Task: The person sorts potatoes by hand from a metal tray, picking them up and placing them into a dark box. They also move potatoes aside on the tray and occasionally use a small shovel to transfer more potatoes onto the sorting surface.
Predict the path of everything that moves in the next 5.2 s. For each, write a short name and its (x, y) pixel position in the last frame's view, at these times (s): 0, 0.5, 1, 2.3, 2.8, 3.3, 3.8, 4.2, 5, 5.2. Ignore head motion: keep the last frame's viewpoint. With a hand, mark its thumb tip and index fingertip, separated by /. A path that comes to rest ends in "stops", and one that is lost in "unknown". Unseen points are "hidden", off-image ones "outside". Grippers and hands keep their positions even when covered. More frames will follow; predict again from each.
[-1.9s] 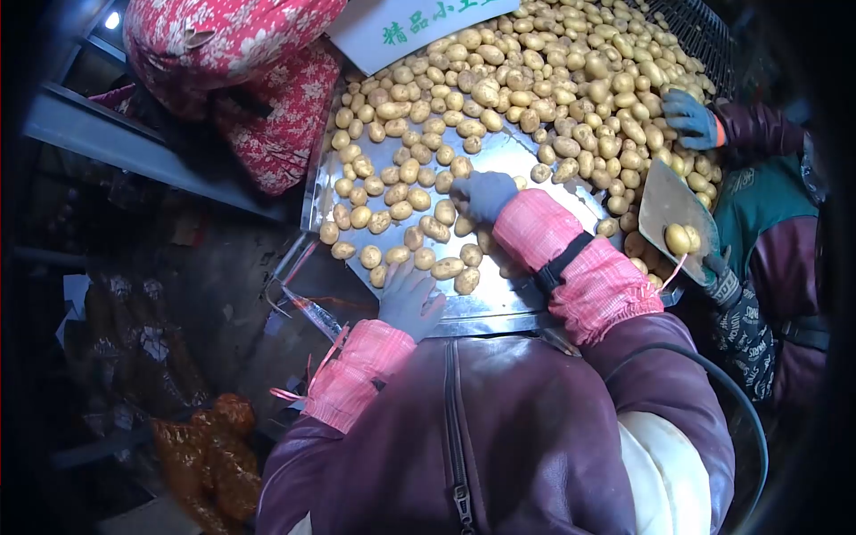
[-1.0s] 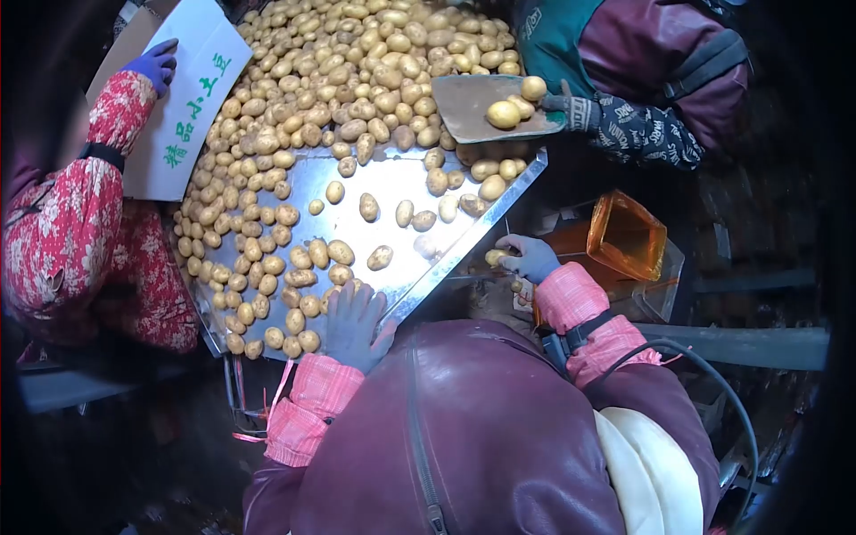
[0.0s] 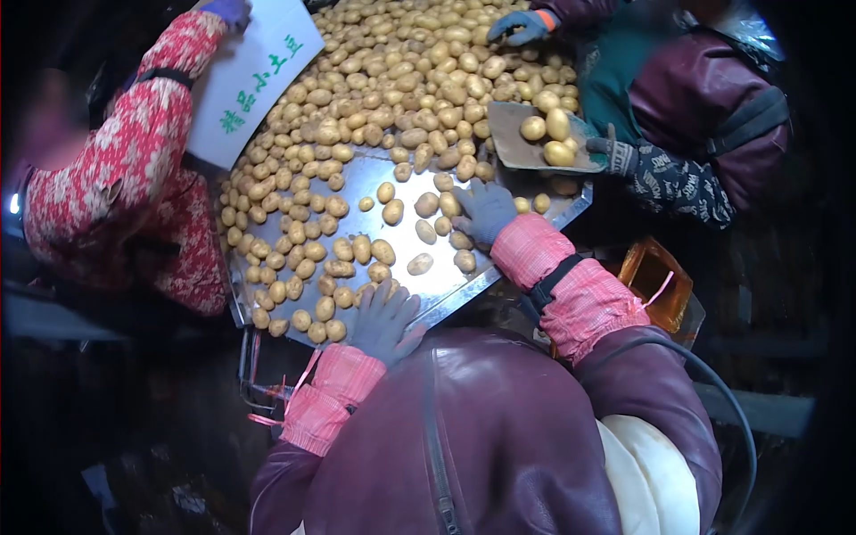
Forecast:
large oval yellow potato: hidden (399, 238) (366, 329) (357, 342) (349, 345) (337, 362) stops
round yellow potato: hidden hidden hidden (358, 314) (345, 319) (326, 339) stops
oval yellow potato: hidden hidden hidden (383, 325) (373, 327) (354, 340) stops
plump yellow potato: hidden hidden hidden (455, 243) (370, 300) (346, 316) stops
left hand: (418, 330)/(412, 301) (367, 289)/(372, 277) (344, 294)/(374, 285) (333, 298)/(372, 281) (319, 302)/(364, 280) (298, 328)/(336, 298) (302, 327)/(336, 299) (303, 327)/(337, 298) (305, 321)/(336, 300) (304, 313)/(335, 293)
right hand: (457, 226)/(457, 193) (393, 247)/(384, 217) (384, 261)/(377, 234) (447, 246)/(446, 233) (442, 216)/(440, 191) (374, 254)/(356, 250) (362, 243)/(349, 227) (405, 164)/(393, 149) (378, 128)/(374, 116) (384, 136)/(377, 122)

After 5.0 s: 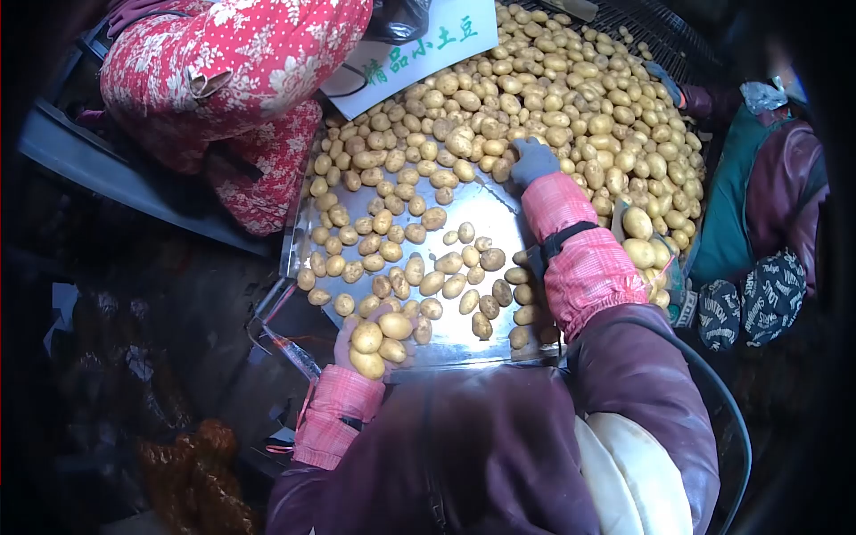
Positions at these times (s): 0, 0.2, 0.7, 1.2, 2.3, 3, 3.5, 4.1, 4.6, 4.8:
large oval yellow potato: (366, 362) (369, 359) (373, 357) (370, 356) (294, 512) hidden hidden hidden hidden hidden
round yellow potato: (366, 337) (369, 334) (372, 333) (368, 330) (277, 498) hidden hidden hidden hidden hidden
oval yellow potato: (392, 350) (394, 347) (398, 345) (394, 341) (292, 497) hidden hidden hidden hidden hidden
plump yellow potato: (395, 325) (397, 323) (400, 320) (396, 316) (275, 481) hidden hidden hidden hidden hidden
yellow potato: (504, 167) (508, 165) (468, 203) (446, 175) (269, 475) hidden hidden hidden hidden hidden
left hand: (352, 310)/(391, 305) (355, 303)/(393, 298) (358, 301)/(395, 297) (359, 304)/(392, 301) (263, 501)/(268, 483) (276, 487)/(273, 481) (383, 382)/(372, 359) (393, 363)/(378, 342) (400, 347)/(400, 312) (363, 313)/(356, 280)
right hand: (510, 161)/(511, 146) (511, 172)/(510, 153) (470, 202)/(465, 189) (450, 186)/(445, 163) (280, 494)/(272, 482) (292, 449)/(287, 434) (498, 343)/(508, 304) (458, 283)/(458, 246) (476, 292)/(477, 268) (438, 301)/(439, 284)

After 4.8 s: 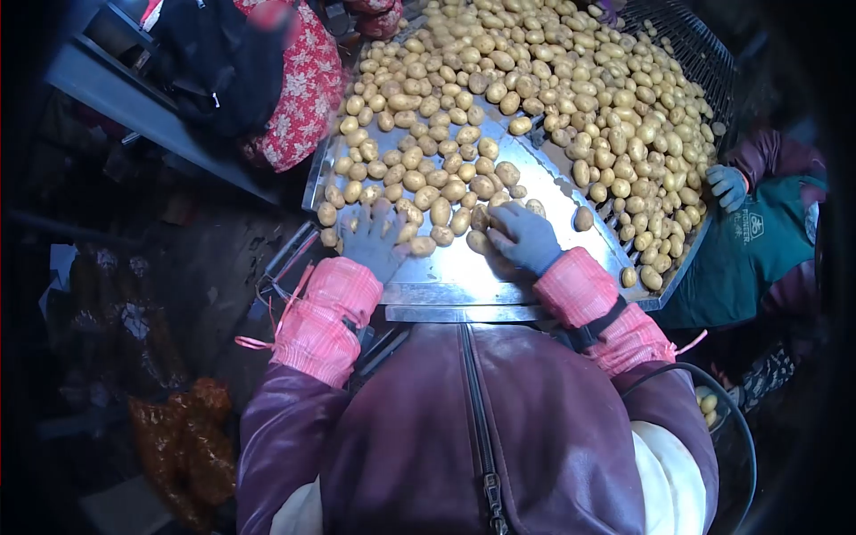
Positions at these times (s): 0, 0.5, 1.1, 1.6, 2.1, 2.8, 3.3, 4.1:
oval yellow potato: hidden (426, 210) (426, 284) (428, 298) (403, 323) (362, 337) (377, 315) (402, 286)
speckled yellow potato: hidden hidden hidden hidden (410, 295) (362, 311) (380, 285) (407, 257)
left hand: (405, 249)/(401, 214) (431, 289)/(434, 269) (415, 257)/(431, 252) (429, 269)/(439, 261) (395, 276)/(424, 280) (343, 295)/(372, 298) (364, 267)/(391, 275) (392, 237)/(416, 246)
right hand: (493, 236)/(494, 219) (436, 224)/(425, 208) (465, 231)/(455, 207) (504, 196)/(495, 177) (441, 222)/(432, 203) (385, 274)/(362, 254) (540, 229)/(550, 197) (490, 211)/(483, 186)

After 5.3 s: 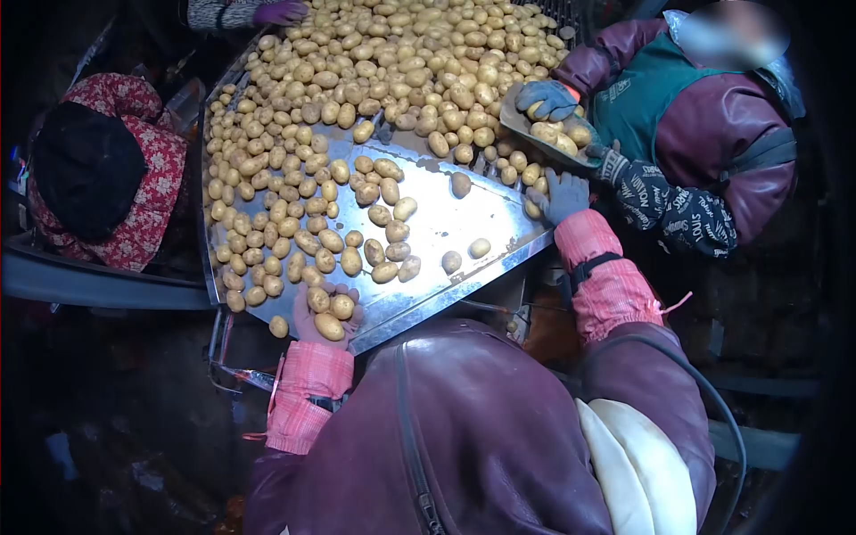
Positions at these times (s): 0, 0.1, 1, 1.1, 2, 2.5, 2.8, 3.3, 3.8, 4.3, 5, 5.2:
oval yellow potato: (329, 326) (330, 326) (333, 327) (333, 327) (335, 333) (342, 337) (340, 336) (341, 336) (339, 332) (338, 331) (335, 438) (342, 485)
speckled yellow potato: (318, 300) (320, 299) (323, 299) (323, 300) (329, 302) (330, 312) (331, 312) (330, 313) (325, 310) (322, 308) (313, 424) (320, 479)
small round potato: (341, 306) (342, 307) (346, 306) (347, 308) (351, 314) (355, 316) (355, 316) (354, 315) (348, 311) (345, 308) (331, 422) (334, 474)
large round yellow potato: hidden hidden (340, 177) (340, 177) (314, 286) (344, 272) (323, 284) (315, 291) (327, 257) (311, 253) (269, 524) outside
yellow potato: hidden hidden hidden hidden hidden (353, 289) (355, 290) (352, 289) (343, 285) (336, 284) hidden hidden
plump yellow potato: hidden hidden hidden hidden (521, 220) (521, 220) (520, 221) (405, 241) (394, 222) (389, 184) (305, 417) (303, 479)
left hand: (298, 284)/(327, 288) (299, 283)/(329, 288) (304, 281)/(333, 285) (305, 282)/(333, 286) (308, 282)/(343, 268) (299, 282)/(342, 265) (299, 288)/(344, 268) (297, 289)/(340, 270) (291, 285)/(329, 264) (284, 292)/(323, 269) (283, 423)/(300, 400) (296, 486)/(304, 463)
right hand: (530, 192)/(549, 171) (525, 193)/(546, 167) (461, 184)/(463, 162) (475, 174)/(478, 159) (330, 238)/(323, 214) (360, 289)/(346, 255) (515, 234)/(513, 209) (405, 252)/(413, 237) (391, 232)/(395, 212) (389, 197)/(387, 181) (317, 411)/(307, 394) (314, 468)/(303, 459)

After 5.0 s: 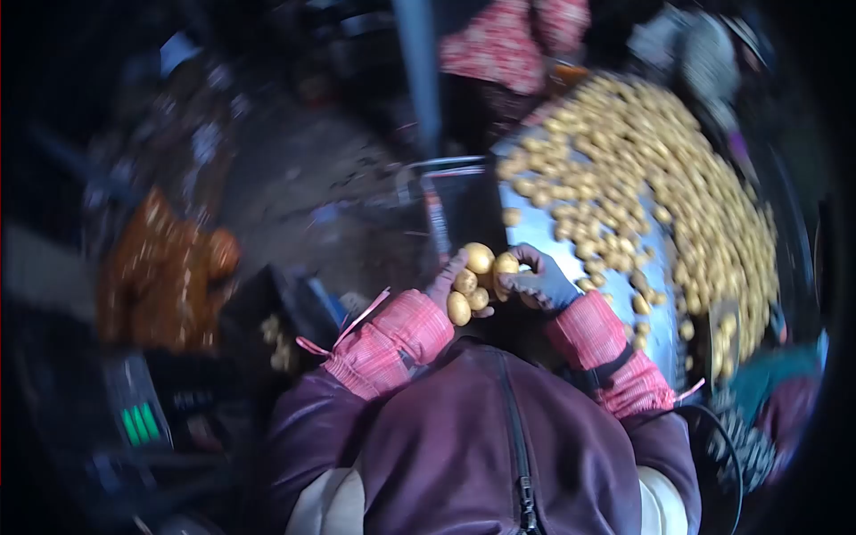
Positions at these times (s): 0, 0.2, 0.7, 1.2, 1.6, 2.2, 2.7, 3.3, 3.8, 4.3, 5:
oval yellow potato: (459, 309) (390, 338) (289, 391) hidden hidden hidden hidden hidden hidden hidden hidden
speckled yellow potato: (464, 282) (388, 313) (273, 377) hidden hidden hidden hidden hidden hidden hidden hidden
small round potato: (477, 298) (404, 324) (289, 376) hidden hidden hidden hidden hidden hidden hidden hidden
large round yellow potato: (477, 258) (392, 287) (258, 364) hidden hidden hidden hidden hidden hidden hidden hidden
plump yellow potato: (506, 269) (405, 293) (290, 361) hidden hidden hidden hidden hidden hidden hidden hidden
round yellow potato: hidden hidden hidden hidden hidden hidden hidden (619, 262) (591, 270) stops
left hand: (459, 251)/(479, 261) (369, 290)/(397, 290) (258, 368)/(272, 356) (330, 302)/(332, 301) (456, 273)/(457, 259) (574, 273)/(583, 237) (583, 305)/(593, 284) (598, 251)/(598, 246) (610, 257)/(612, 260) (619, 248)/(621, 262) (609, 227)/(616, 253)
right hand: (502, 279)/(504, 264) (414, 300)/(411, 287) (278, 356)/(263, 340) (447, 253)/(444, 253) (542, 285)/(537, 273) (630, 309)/(626, 298) (647, 304)/(651, 302) (615, 263)/(624, 245) (675, 282)/(687, 268) (675, 255)/(688, 244) (688, 313)/(695, 310)

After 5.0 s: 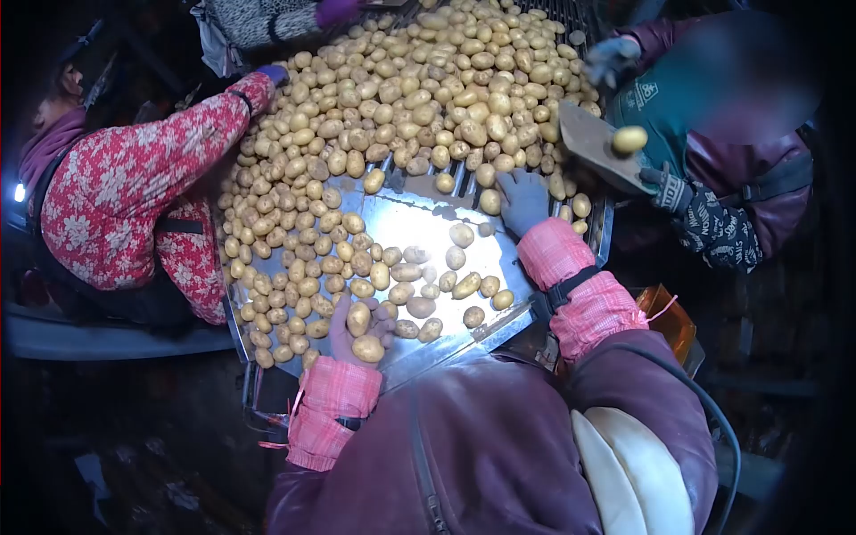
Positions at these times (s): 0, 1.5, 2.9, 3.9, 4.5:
round yellow potato: (368, 348) (375, 361) (359, 438) hidden hidden
oval yellow potato: (358, 318) (361, 337) (332, 423) hidden hidden
plump yellow potato: hidden (390, 341) (355, 415) hidden hidden
round yellow potato: hidden (385, 313) (333, 398) hidden hidden
left hand: (337, 298)/(369, 303) (375, 307)/(399, 298) (321, 407)/(326, 381) outside (349, 417)/(320, 403)
right hand: (501, 189)/(502, 178) (456, 181)/(461, 154) (356, 311)/(346, 294) outside (415, 359)/(406, 341)

